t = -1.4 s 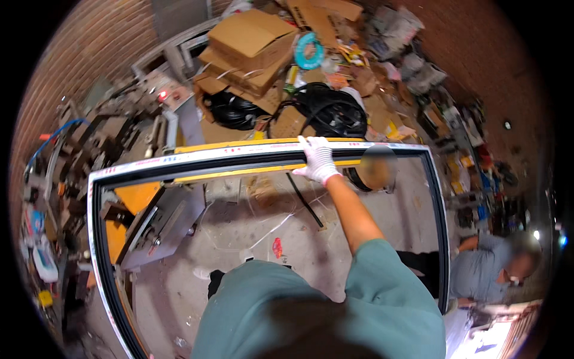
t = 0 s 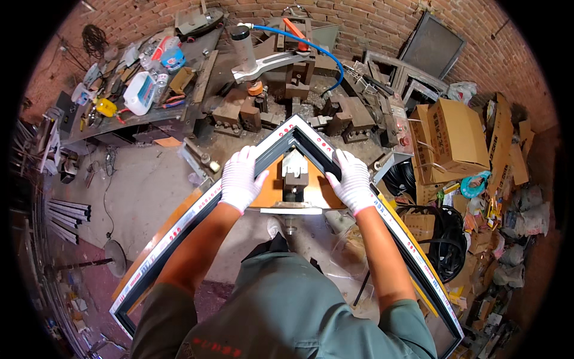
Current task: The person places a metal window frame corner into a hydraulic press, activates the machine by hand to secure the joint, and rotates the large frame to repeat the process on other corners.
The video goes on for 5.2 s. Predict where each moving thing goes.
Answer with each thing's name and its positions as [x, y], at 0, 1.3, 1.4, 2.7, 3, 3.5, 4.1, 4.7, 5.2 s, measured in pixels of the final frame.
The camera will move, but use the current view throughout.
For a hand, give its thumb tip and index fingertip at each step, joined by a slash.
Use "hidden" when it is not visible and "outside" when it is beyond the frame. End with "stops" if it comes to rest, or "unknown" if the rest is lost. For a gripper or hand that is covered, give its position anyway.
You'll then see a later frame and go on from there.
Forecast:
left hand: [263, 174]/[251, 148] [261, 100]/[243, 82] [248, 75]/[226, 61] [263, 162]/[251, 146] [266, 168]/[249, 160] [267, 166]/[249, 161] [267, 166]/[249, 160] [267, 164]/[254, 157] [269, 162]/[255, 157]
right hand: [330, 176]/[339, 155] [318, 163]/[336, 165] [318, 163]/[336, 164] [324, 171]/[334, 163] [325, 174]/[335, 165] [327, 173]/[332, 164] [326, 173]/[331, 163] [332, 173]/[334, 163] [333, 173]/[335, 161]

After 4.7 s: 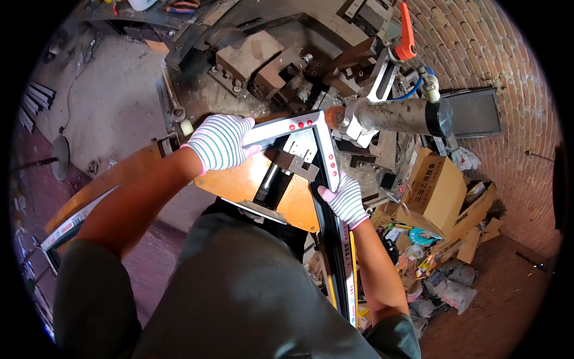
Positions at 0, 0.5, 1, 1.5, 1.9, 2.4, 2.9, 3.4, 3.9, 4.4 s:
large metal window frame: [317, 120] [318, 121] [320, 122] [320, 123] [319, 123] [319, 122] [311, 120] [302, 115] [291, 117] [295, 122]
swing clamp arm with pneumatic cylinder: [386, 115] [386, 115] [386, 115] [386, 115] [386, 115] [386, 115] [386, 115] [340, 46] [323, 19] [323, 19]
left hand: [256, 146]/[242, 127] [259, 147]/[245, 129] [259, 147]/[246, 128] [258, 149]/[246, 128] [259, 149]/[246, 127] [261, 148]/[246, 128] [272, 121]/[268, 109] [320, 49]/[301, 33] [203, 152]/[196, 133] [219, 157]/[206, 135]
right hand: [319, 187]/[327, 175] [321, 187]/[328, 173] [321, 188]/[328, 172] [321, 189]/[328, 174] [321, 189]/[328, 173] [322, 186]/[329, 172] [314, 184]/[328, 173] [308, 185]/[320, 172] [410, 163]/[413, 158] [407, 136]/[411, 133]

